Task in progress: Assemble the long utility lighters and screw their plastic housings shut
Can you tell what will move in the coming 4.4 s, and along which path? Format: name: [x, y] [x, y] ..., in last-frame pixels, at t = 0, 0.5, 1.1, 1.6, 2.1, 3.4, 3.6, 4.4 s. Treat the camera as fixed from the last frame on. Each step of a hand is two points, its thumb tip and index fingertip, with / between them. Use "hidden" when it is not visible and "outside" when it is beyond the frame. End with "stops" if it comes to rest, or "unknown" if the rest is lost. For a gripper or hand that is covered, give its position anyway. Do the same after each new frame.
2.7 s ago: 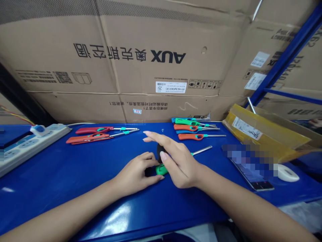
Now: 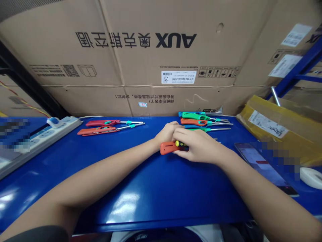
black and yellow screwdriver: [181, 145] [179, 147] [179, 151] [185, 145] [201, 125] [207, 125] stops
orange utility lighter: [176, 147] [174, 148] [173, 150] [183, 144] [198, 130] [201, 125] stops
orange utility lighter: [198, 122] [198, 122] [198, 122] [198, 122] [198, 122] [205, 124] stops
left hand: [181, 136]/[183, 134] [168, 150]/[171, 143] [166, 156]/[170, 143] [174, 158]/[175, 149] [187, 146]/[182, 135] [185, 127]/[183, 118] [186, 122]/[186, 113] [180, 116]/[183, 112]
right hand: [177, 150]/[175, 146] [175, 151]/[173, 145] [176, 152]/[174, 147] [178, 149]/[181, 144] [195, 124]/[195, 120] [207, 125]/[205, 122] [207, 126]/[204, 123] [209, 129]/[207, 125]

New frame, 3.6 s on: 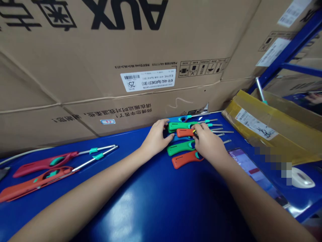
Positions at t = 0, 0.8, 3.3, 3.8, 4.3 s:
black and yellow screwdriver: [196, 134] [198, 134] [200, 150] [194, 149] [182, 175]
orange utility lighter: [193, 132] [196, 134] [200, 133] stops
blue utility lighter: [181, 119] [181, 119] [124, 218] [159, 202] [166, 184]
left hand: [172, 134]/[171, 123] [163, 127]/[166, 120] outside/[91, 225] [134, 220]/[143, 195] [167, 125]/[169, 122]
right hand: [196, 136]/[193, 131] [200, 138]/[195, 132] [192, 155]/[197, 148] [190, 157]/[192, 144] [182, 188]/[184, 181]

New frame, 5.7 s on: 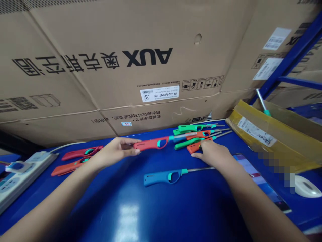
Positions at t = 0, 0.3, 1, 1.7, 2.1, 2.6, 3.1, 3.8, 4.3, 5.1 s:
black and yellow screwdriver: [200, 149] [200, 146] [194, 148] [173, 144] [172, 145] [177, 146] [172, 153] [171, 156] [167, 165] [155, 171]
blue utility lighter: [169, 177] [169, 177] [170, 177] [170, 178] [171, 178] [176, 181] [173, 183] [173, 184] [174, 183] [175, 181]
red utility lighter: [157, 143] [156, 163] [166, 163] stops
left hand: [142, 151]/[145, 144] [138, 174]/[145, 168] [148, 181]/[151, 168] [151, 188]/[154, 178] [152, 189]/[155, 178] [156, 193]/[158, 179] [151, 187]/[151, 178] [150, 186]/[152, 184] [152, 190]/[156, 189] [154, 194]/[157, 181]

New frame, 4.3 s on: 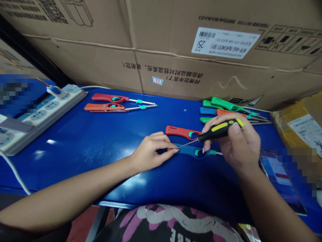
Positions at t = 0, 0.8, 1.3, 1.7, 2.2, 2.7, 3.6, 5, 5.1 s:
black and yellow screwdriver: [213, 132] [201, 134] [201, 136] [198, 137] [197, 137] [194, 135] [193, 133] [193, 138] [193, 136]
right hand: [230, 123]/[215, 125] [209, 128]/[199, 128] [207, 131]/[197, 130] [203, 133]/[194, 133] [201, 134]/[194, 133] [195, 137]/[192, 116] [193, 137]/[194, 110] [190, 137]/[186, 116] [196, 137]/[188, 111]

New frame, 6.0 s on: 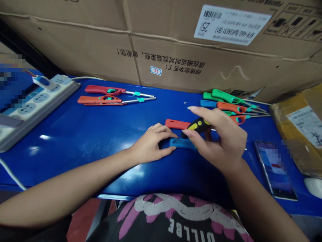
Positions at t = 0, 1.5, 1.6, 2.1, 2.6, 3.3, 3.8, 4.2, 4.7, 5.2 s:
black and yellow screwdriver: [195, 128] [192, 131] [191, 126] [194, 126] [196, 128] [190, 131] [190, 130] [192, 129] [189, 127] [189, 129]
right hand: [191, 129]/[188, 107] [190, 135]/[184, 111] [197, 132]/[187, 105] [199, 130]/[196, 102] [192, 131]/[189, 110] [193, 136]/[185, 117] [188, 135]/[183, 114] [193, 133]/[187, 110] [195, 132]/[181, 109] [187, 132]/[179, 114]

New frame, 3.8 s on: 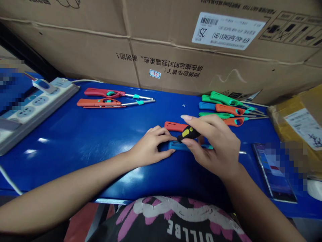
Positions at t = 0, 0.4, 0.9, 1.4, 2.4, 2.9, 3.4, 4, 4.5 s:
black and yellow screwdriver: [188, 133] [191, 132] [187, 130] [188, 132] [186, 131] [181, 141] [178, 142] [183, 138] [182, 139]
blue utility lighter: [187, 147] [190, 146] [190, 146] [188, 146] [187, 146] [174, 146] [182, 147] [192, 147] [192, 146]
right hand: [186, 138]/[181, 118] [192, 136]/[185, 113] [193, 135]/[179, 113] [186, 135]/[178, 118] [186, 140]/[173, 115] [181, 147]/[161, 131] [183, 148]/[165, 131] [177, 142]/[173, 125] [178, 142]/[171, 128]

